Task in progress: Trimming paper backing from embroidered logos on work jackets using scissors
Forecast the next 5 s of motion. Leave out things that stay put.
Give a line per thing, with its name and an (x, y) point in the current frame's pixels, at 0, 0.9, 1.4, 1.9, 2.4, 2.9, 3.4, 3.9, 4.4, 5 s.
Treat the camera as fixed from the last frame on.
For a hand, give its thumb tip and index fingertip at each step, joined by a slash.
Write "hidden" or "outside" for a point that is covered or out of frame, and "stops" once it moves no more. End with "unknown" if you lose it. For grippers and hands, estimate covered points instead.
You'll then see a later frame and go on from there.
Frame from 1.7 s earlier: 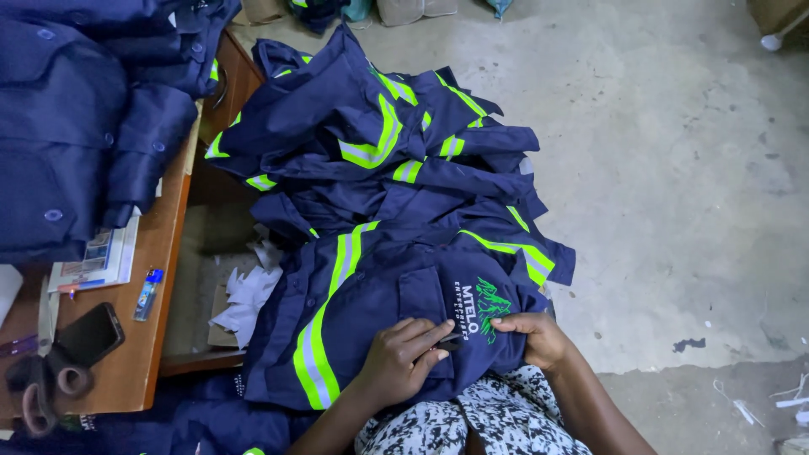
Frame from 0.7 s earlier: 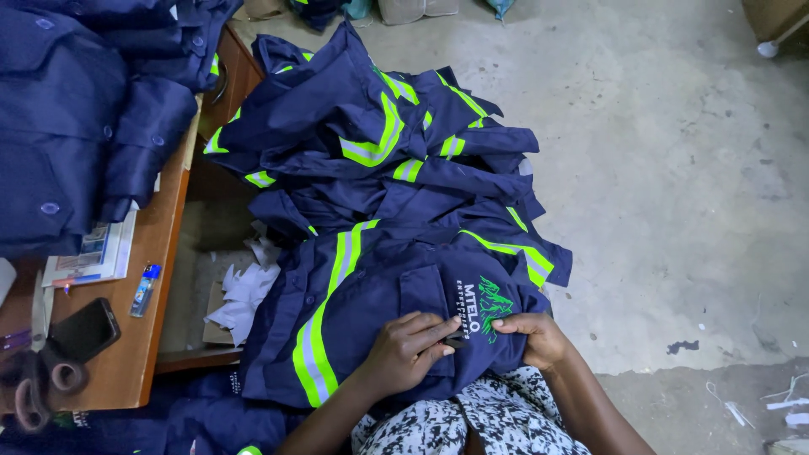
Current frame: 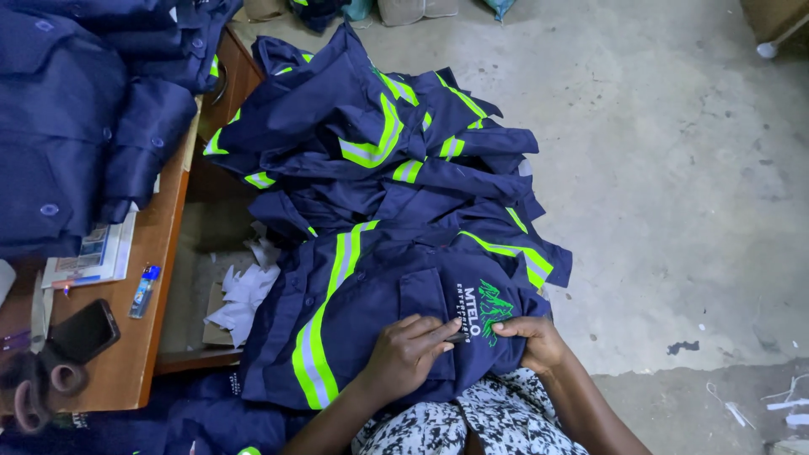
right hand: (501, 329)/(488, 325) (499, 331)/(486, 328) (497, 335)/(484, 306) (488, 341)/(475, 326) (494, 333)/(478, 328) (491, 329)/(481, 307) (489, 330)/(480, 303) (491, 327)/(478, 308) (497, 321)/(483, 303) (495, 323)/(486, 303)

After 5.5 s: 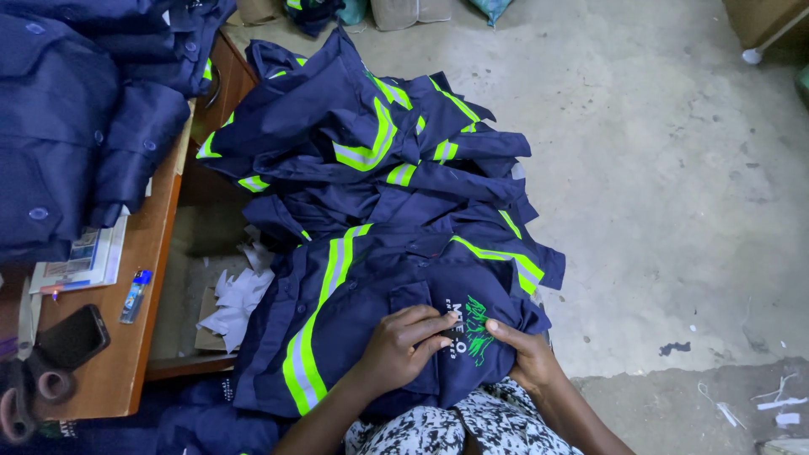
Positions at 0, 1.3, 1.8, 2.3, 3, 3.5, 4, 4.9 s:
small black thread snips: (453, 331) (454, 343) stops
left hand: (445, 341)/(454, 319) (451, 353)/(457, 332) (451, 364)/(454, 340) (454, 364)/(456, 340) (450, 355)/(453, 333) (453, 358)/(452, 334) (451, 352)/(453, 331) (458, 360)/(453, 333)

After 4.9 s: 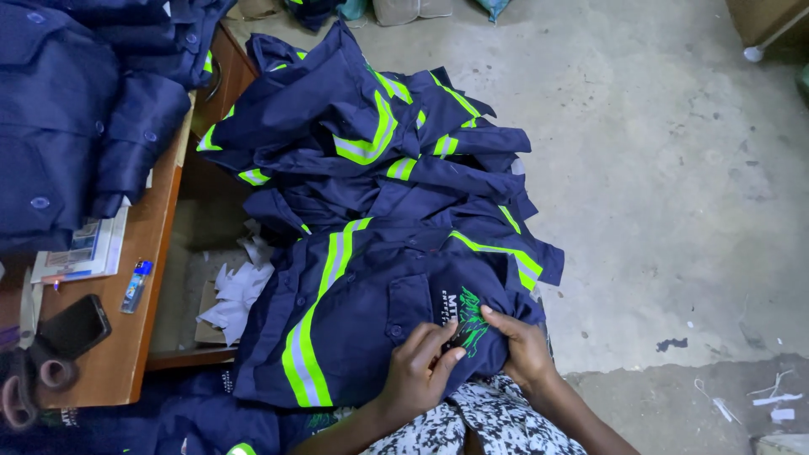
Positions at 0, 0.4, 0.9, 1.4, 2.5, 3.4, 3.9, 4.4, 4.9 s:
navy work jacket with reflective stripes: (382, 311) (386, 312) (383, 311) (405, 315) (295, 386) stops
navy work jacket with reflective stripes: (325, 112) (325, 112) (325, 112) (325, 112) (313, 102) (377, 243) (416, 230) (397, 249) (395, 261)
small black thread snips: (454, 341) (456, 342) hidden hidden (358, 140) hidden hidden hidden hidden
left hand: (459, 353)/(454, 326) (455, 350)/(456, 331) (456, 374)/(481, 363) (392, 272)/(387, 246) (372, 148)/(378, 134) (351, 321)/(372, 307) (418, 290)/(423, 275) (439, 327)/(436, 299) (325, 200)/(289, 198)
right hand: (487, 315)/(475, 310) (490, 312)/(478, 308) (500, 298)/(482, 295) (549, 325)/(546, 304) (441, 286)/(433, 275) (498, 283)/(498, 273) (557, 291)/(552, 272) (523, 295)/(518, 277) (492, 345)/(511, 364)

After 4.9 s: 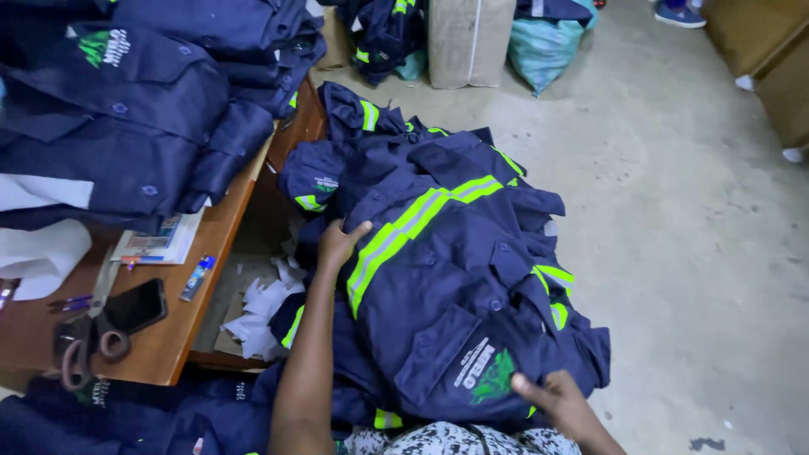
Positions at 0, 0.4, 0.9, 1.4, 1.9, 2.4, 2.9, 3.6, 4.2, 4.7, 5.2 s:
navy work jacket with reflective stripes: (436, 284) (427, 294) (419, 299) (416, 288) stops
small black thread snips: hidden hidden (296, 324) (507, 394) (481, 354) stops
left hand: (369, 228)/(336, 224) (339, 321)/(326, 319) (306, 334)/(294, 337) (496, 412)/(519, 379) (469, 364)/(481, 336) (481, 374)/(488, 348) (481, 371)/(488, 350) stops
right hand: (518, 380)/(536, 402) (547, 334)/(553, 354) (552, 343)/(543, 326) (526, 362)/(511, 356) (527, 352)/(515, 341) (527, 351)/(515, 342) (525, 353)/(510, 346) (525, 355)/(512, 351) stops

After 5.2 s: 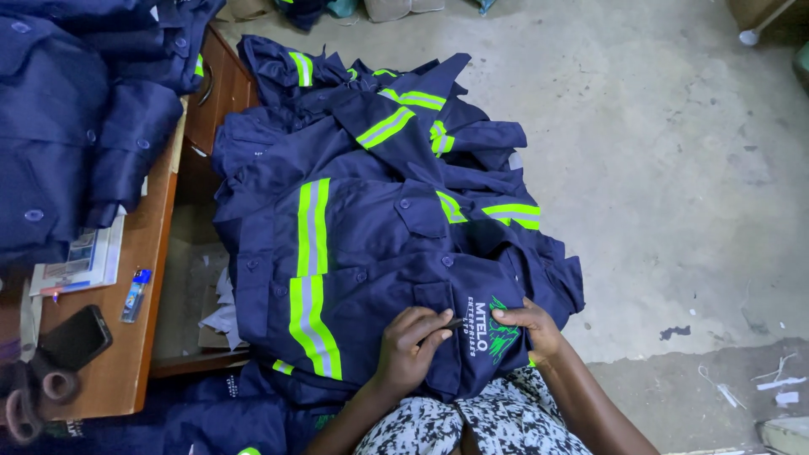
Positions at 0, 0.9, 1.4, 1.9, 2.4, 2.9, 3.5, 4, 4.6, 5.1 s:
left hand: (449, 336)/(451, 315) (450, 332)/(453, 314) (453, 319)/(456, 299) (452, 320)/(453, 300) (452, 326)/(455, 300) (459, 325)/(461, 301) (451, 318)/(455, 302) (448, 320)/(455, 303) (449, 332)/(456, 309) (452, 329)/(458, 310)

